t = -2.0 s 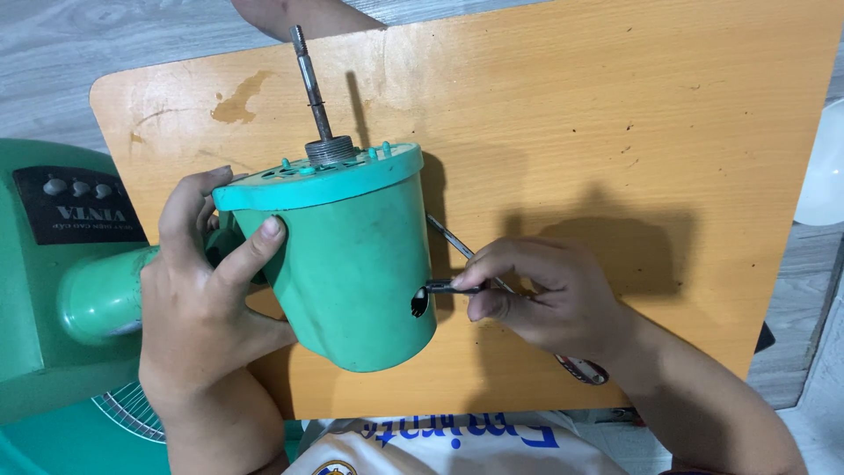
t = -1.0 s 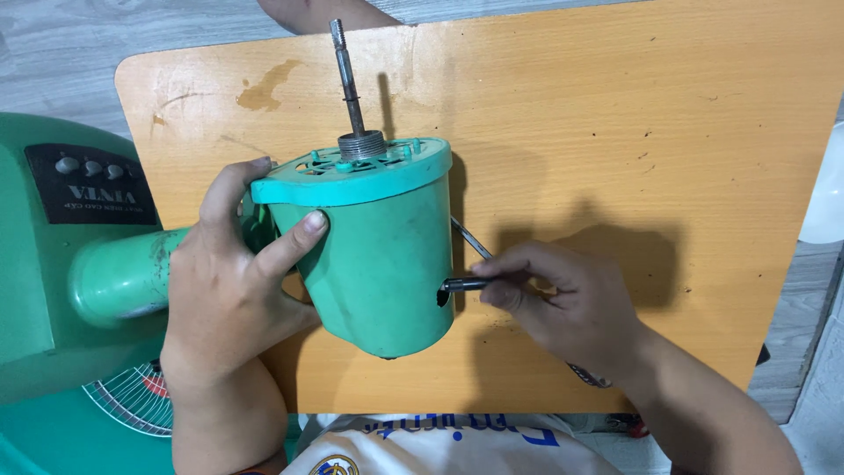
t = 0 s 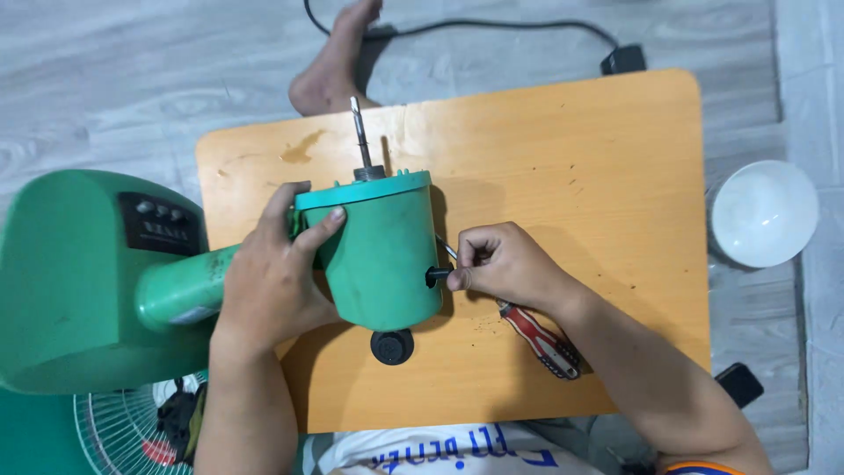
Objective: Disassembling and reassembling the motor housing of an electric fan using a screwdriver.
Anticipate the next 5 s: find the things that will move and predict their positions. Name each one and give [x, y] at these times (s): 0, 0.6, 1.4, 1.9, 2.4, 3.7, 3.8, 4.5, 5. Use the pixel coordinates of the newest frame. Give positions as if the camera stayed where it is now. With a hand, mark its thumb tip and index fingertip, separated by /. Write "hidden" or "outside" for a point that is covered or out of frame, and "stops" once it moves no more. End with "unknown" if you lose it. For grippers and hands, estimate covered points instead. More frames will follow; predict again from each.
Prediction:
green electric fan body: [211, 281] [179, 319] [126, 304] [113, 301] [130, 289] [167, 243] [169, 238] stops
black oscillation knob pin: [440, 276] [445, 269] [389, 126] [366, 122] [374, 116] [394, 49] [390, 40] hidden hidden
screwdriver with stars-and-stripes handle: [509, 313] [516, 297] [526, 275] [763, 278] [712, 191] [702, 86] [585, 96] [458, 119] [481, 122]
left hand: [350, 294]/[341, 210] [351, 322]/[335, 211] [292, 257]/[270, 109] [303, 263]/[265, 128] [321, 259]/[271, 127] [280, 211]/[226, 104] [270, 193]/[223, 102] [295, 177]/[238, 122] [308, 193]/[239, 124]
right hand: [448, 284]/[474, 279] [514, 333]/[517, 313] [534, 351]/[552, 319] outside [760, 216]/[705, 191] [612, 127]/[583, 3] [440, 221]/[429, 120] [331, 207]/[334, 161] [345, 204]/[353, 159]

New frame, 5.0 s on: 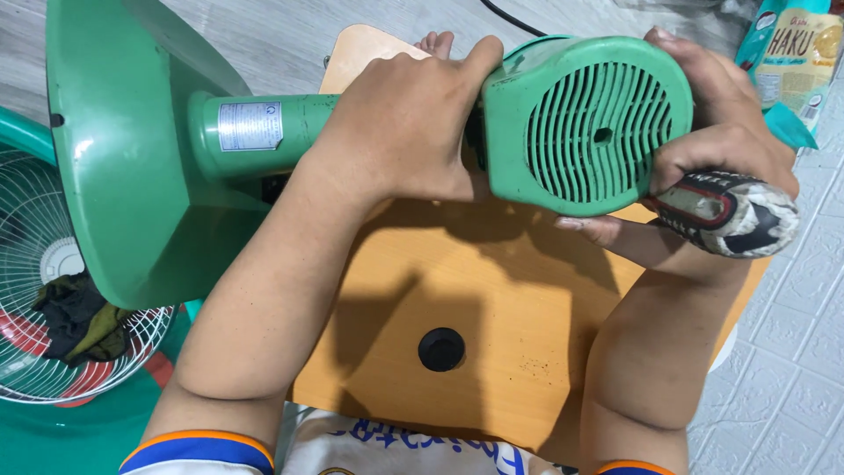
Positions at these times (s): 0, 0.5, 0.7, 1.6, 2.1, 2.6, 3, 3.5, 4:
green electric fan body: [301, 129] [312, 128] [316, 128] [315, 134] [296, 130] [285, 129] [266, 128] [264, 152] [253, 162]
black oscillation knob pin: hidden hidden hidden hidden hidden hidden hidden [660, 144] [643, 177]
screwdriver with stars-and-stripes handle: [688, 205] [703, 203] [711, 207] [719, 226] [697, 246] [666, 251] [681, 245] [704, 227] [723, 243]
left hand: [458, 172]/[472, 67] [469, 173]/[467, 74] [480, 181]/[474, 71] [463, 128]/[505, 62] [514, 218]/[495, 79] [503, 221]/[489, 84] [502, 192]/[507, 67] [500, 239]/[492, 42] [470, 252]/[471, 39]
right hand: [557, 213]/[658, 188] [578, 221]/[674, 177] [577, 222]/[686, 185] [583, 239]/[705, 196] [607, 256]/[672, 220] [547, 264]/[633, 233] [547, 256]/[642, 218] [610, 228]/[676, 207] [632, 268]/[697, 250]

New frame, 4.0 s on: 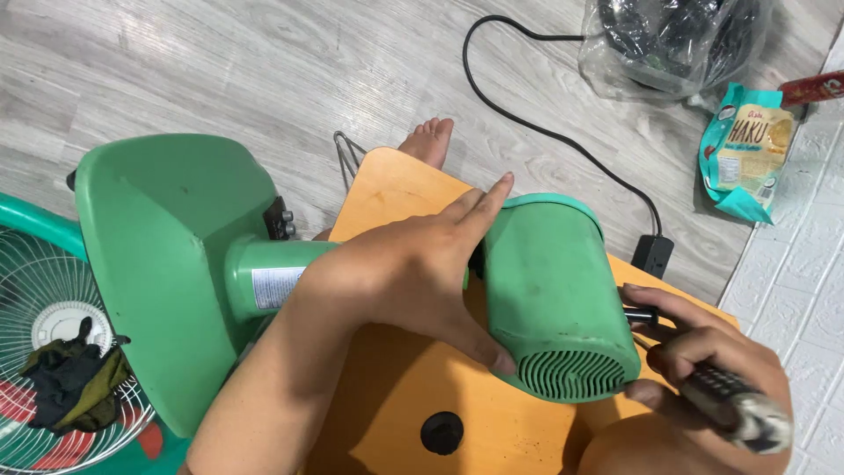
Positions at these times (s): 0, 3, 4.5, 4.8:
green electric fan body: [293, 268] [285, 277] [308, 256] [314, 255]
screwdriver with stars-and-stripes handle: [705, 389] outside outside outside
left hand: [492, 378]/[504, 180] [483, 340]/[519, 200] [510, 333]/[534, 191] [513, 331]/[534, 192]
right hand: [628, 395]/[684, 390] outside outside outside

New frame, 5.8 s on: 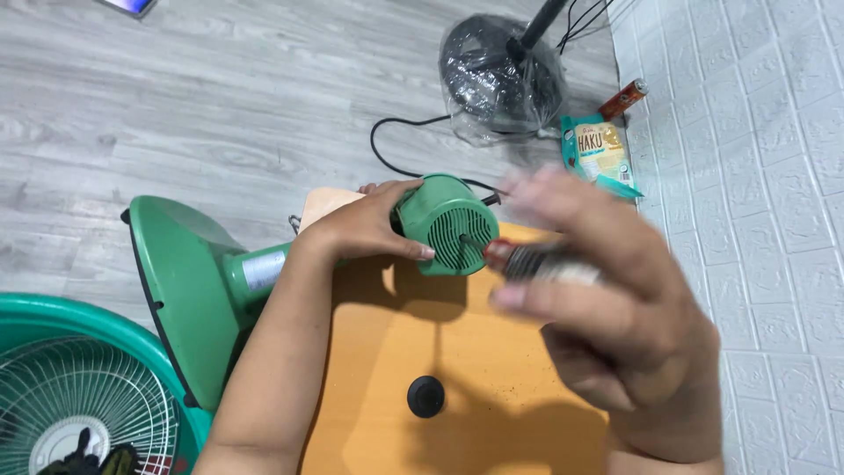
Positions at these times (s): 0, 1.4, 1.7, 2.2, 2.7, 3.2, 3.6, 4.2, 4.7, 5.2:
screwdriver with stars-and-stripes handle: [501, 256] [576, 320] [577, 362] [573, 341] [573, 287] [588, 282] [617, 286] [600, 288] [589, 286] [571, 290]
right hand: [512, 334]/[494, 289] [548, 398]/[643, 386] [551, 424]/[618, 414] [569, 357]/[561, 335] [601, 361]/[651, 272] [630, 347]/[675, 310] [691, 378]/[726, 294] [664, 379]/[739, 302] [642, 370]/[681, 291] [593, 379]/[640, 299]

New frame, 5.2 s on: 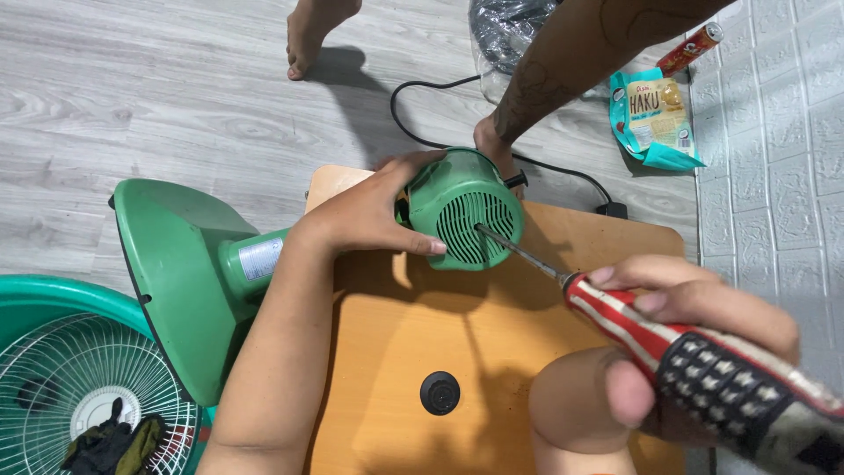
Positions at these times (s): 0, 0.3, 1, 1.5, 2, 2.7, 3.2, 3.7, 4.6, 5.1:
green electric fan body: [272, 255] [269, 256] [270, 254] [254, 231] [200, 254] [145, 278] [320, 254] [351, 229] stops
screwdriver with stars-and-stripes handle: [593, 298] [567, 311] [609, 284] [559, 327] [512, 271] [476, 232] [445, 201] [498, 240] [455, 279] [468, 280]
left hand: [434, 253]/[435, 154] [435, 254]/[435, 153] [431, 250]/[438, 158] [414, 231]/[437, 135] unknown
right hand: [614, 412]/[682, 313] [567, 429]/[637, 322] [668, 379]/outside [518, 379]/[574, 279] [476, 313]/[530, 286] [450, 297]/[510, 225] [558, 223]/[573, 172] [500, 254]/[512, 204] [455, 290]/[459, 248] [455, 299]/[469, 242]

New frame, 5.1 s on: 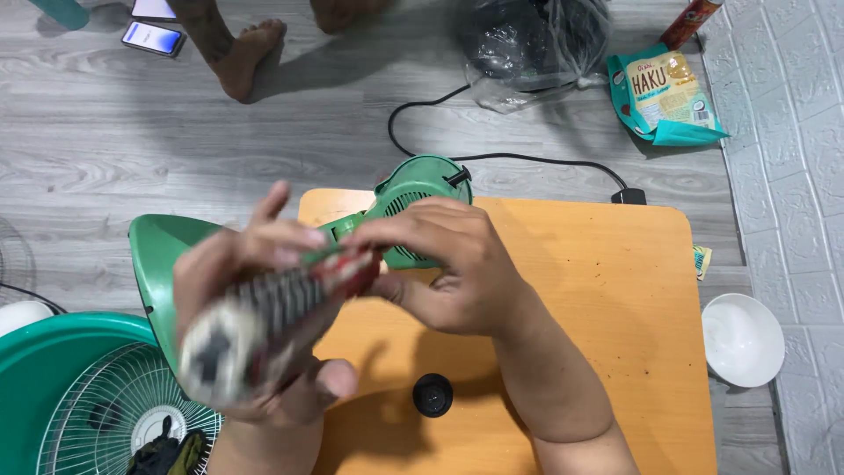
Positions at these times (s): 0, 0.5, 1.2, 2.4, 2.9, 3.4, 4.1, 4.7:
screwdriver with stars-and-stripes handle: [336, 274] [320, 268] [369, 284] [351, 281] [358, 298] [356, 300] [372, 302] [369, 295]
left hand: [334, 366]/[242, 243] [252, 353]/[178, 256] [357, 372]/[267, 346] [238, 389]/[200, 293] [311, 438]/[235, 409] [253, 403]/[246, 393] [356, 382]/[243, 336] [308, 387]/[298, 303]
right hand: [360, 295]/[354, 242] [460, 235]/[447, 195] [385, 303]/[364, 248] [371, 290]/[347, 253] [374, 328]/[342, 268] [376, 308]/[350, 260] [384, 318]/[401, 279] [373, 310]/[391, 273]

